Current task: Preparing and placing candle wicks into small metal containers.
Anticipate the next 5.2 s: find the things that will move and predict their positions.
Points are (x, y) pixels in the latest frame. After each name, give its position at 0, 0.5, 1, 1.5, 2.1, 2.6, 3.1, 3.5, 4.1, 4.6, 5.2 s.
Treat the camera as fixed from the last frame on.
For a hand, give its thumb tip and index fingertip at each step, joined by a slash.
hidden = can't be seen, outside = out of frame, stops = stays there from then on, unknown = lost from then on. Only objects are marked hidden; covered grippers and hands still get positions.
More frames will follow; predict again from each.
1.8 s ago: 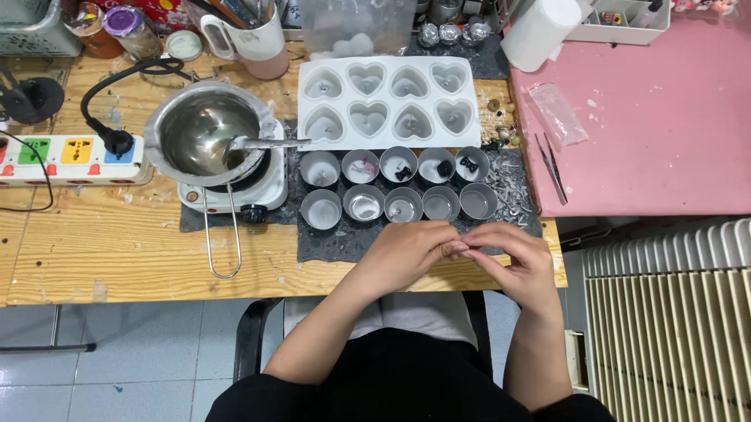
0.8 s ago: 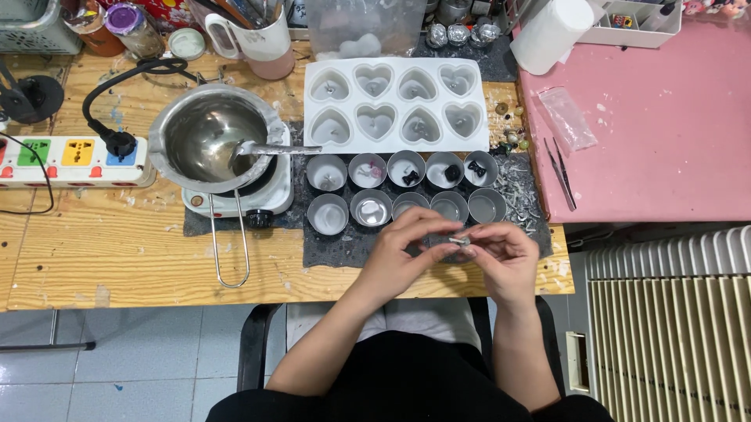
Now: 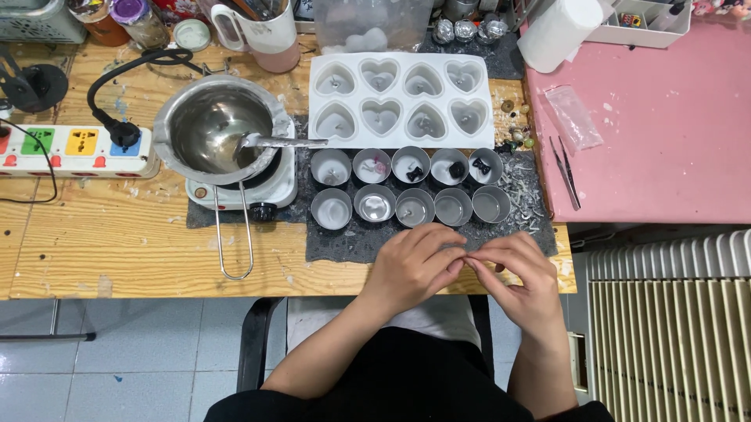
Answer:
short candle wick with metal tab: (466, 256) (449, 243) (380, 206) hidden hidden hidden hidden hidden (376, 202) stops
left hand: (459, 265)/(459, 252) (440, 250)/(439, 239) (381, 230)/(359, 193) (379, 225)/(358, 190) (379, 225)/(359, 191) (379, 224)/(359, 191) (379, 225)/(359, 192) (380, 225)/(360, 193) (384, 226)/(362, 191) (452, 239)/(448, 202) (509, 232)/(513, 215)
right hand: (471, 263)/(473, 253) (458, 249)/(460, 238) (396, 214)/(391, 204) (380, 210)/(379, 202) (381, 210)/(379, 203) (381, 211)/(376, 202) (380, 211)/(378, 200) (381, 210)/(379, 200) (403, 203)/(397, 183) (536, 212)/(542, 196) (524, 228)/(529, 221)

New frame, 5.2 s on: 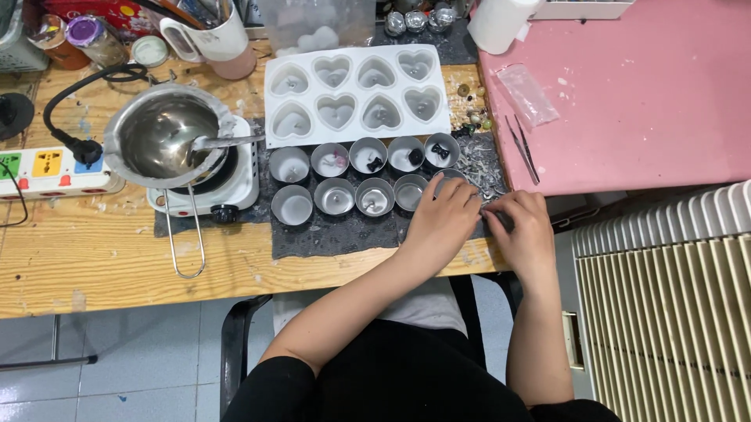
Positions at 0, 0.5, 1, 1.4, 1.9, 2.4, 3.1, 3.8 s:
short candle wick with metal tab: (483, 209) (485, 206) (470, 217) (463, 220) (501, 209) (511, 202) (484, 208) (457, 212)
left hand: (472, 221)/(474, 203) (472, 215)/(474, 200) (458, 221)/(464, 210) (460, 228)/(468, 213) (476, 218)/(482, 202) (504, 208)/(517, 193) (473, 216)/(474, 201) (448, 221)/(451, 206)
right hand: (488, 215)/(492, 208) (488, 218)/(496, 211) (477, 227)/(484, 216) (471, 228)/(474, 221) (521, 211)/(514, 207) (522, 206)/(519, 202) (494, 209)/(497, 206) (469, 215)/(473, 206)

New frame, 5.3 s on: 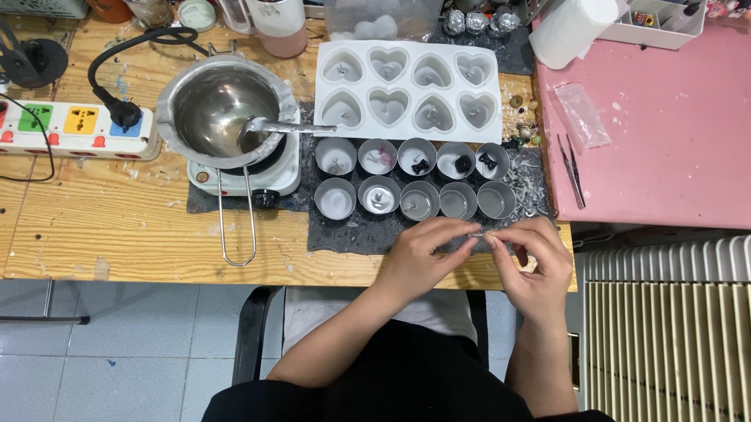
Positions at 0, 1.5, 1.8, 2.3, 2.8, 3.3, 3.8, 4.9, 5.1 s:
short candle wick with metal tab: (479, 234) (457, 199) (453, 198) (452, 198) (451, 198) (453, 199) (454, 200) hidden hidden
left hand: (474, 246)/(476, 226) (454, 223)/(441, 183) (453, 223)/(439, 184) (453, 222)/(439, 184) (453, 221)/(439, 184) (453, 221)/(439, 184) (453, 221)/(438, 184) (418, 234)/(408, 178) (418, 233)/(406, 176)
right hand: (489, 237)/(495, 231) (464, 203)/(463, 195) (461, 204)/(459, 196) (456, 204)/(456, 195) (458, 204)/(457, 196) (460, 209)/(457, 198) (461, 210)/(458, 200) (411, 216)/(407, 205) (411, 214)/(409, 203)

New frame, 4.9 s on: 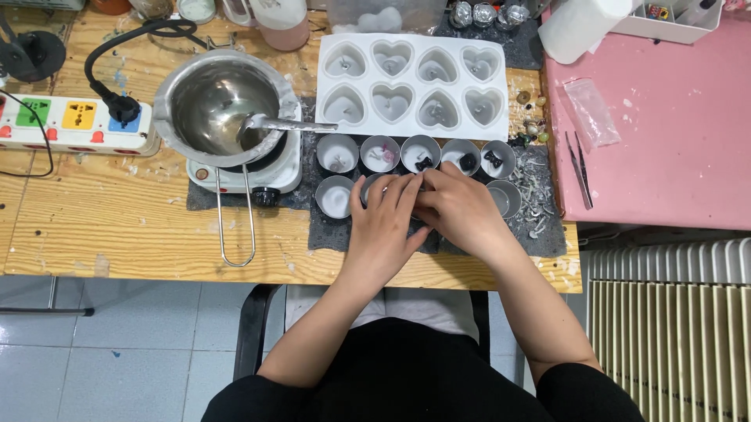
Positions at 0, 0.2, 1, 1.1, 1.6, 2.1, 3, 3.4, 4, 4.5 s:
short candle wick with metal tab: hidden hidden hidden hidden hidden hidden hidden (535, 213) (533, 227) (523, 233)
left hand: (426, 233)/(416, 177) (426, 232)/(415, 175) (430, 232)/(416, 175) (430, 231)/(416, 174) (430, 230)/(417, 176) (430, 232)/(417, 175) (510, 229)/(514, 195) (519, 227)/(525, 196) (526, 229)/(527, 221) (516, 237)/(519, 226)
right hand: (420, 215)/(415, 204) (419, 213)/(418, 201) (428, 209)/(427, 198) (431, 209)/(433, 199) (430, 209)/(430, 198) (438, 207)/(434, 193) (544, 223)/(549, 207) (539, 220)/(545, 210) (531, 237)/(540, 224) (524, 243)/(530, 234)

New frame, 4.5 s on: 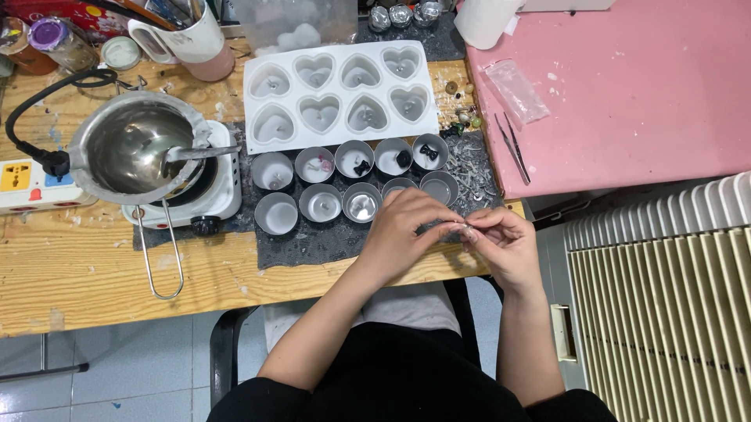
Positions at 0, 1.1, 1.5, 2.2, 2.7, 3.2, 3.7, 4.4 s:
short candle wick with metal tab: (465, 225) (466, 216) (462, 214) (458, 210) (468, 205) (442, 185) stops
left hand: (454, 231)/(456, 220) (458, 228)/(460, 216) (460, 223)/(462, 202) (451, 222)/(455, 206) (448, 222)/(446, 189) (444, 211)/(432, 172) stops
right hand: (472, 234)/(475, 225) (468, 224)/(473, 212) (472, 219)/(478, 212) (469, 215)/(475, 208) (475, 209)/(477, 203) (450, 194)/(453, 183) (446, 192)/(447, 182) (447, 192)/(446, 182)

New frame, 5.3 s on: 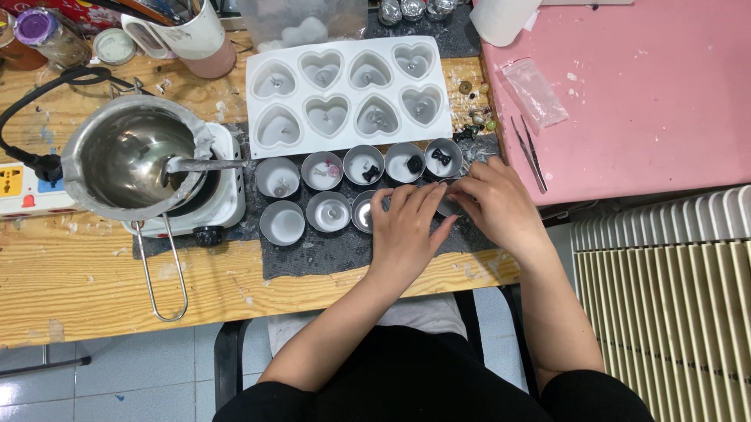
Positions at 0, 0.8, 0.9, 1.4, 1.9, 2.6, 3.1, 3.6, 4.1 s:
short candle wick with metal tab: hidden hidden hidden hidden (476, 204) (470, 228) (442, 256) (398, 259) (350, 264)
left hand: (451, 221)/(442, 185) (452, 221)/(442, 186) (452, 221)/(442, 186) (452, 222)/(443, 187) (460, 241)/(465, 227) (466, 244)/(472, 218) (428, 260)/(430, 250) (384, 273)/(387, 257) (351, 270)/(348, 256)
right hand: (454, 202)/(457, 194) (456, 205)/(455, 195) (456, 204)/(456, 194) (521, 192)/(521, 178) (479, 212)/(476, 199) (479, 236)/(482, 224) (441, 264)/(449, 248) (406, 262)/(418, 241) (355, 272)/(351, 259)

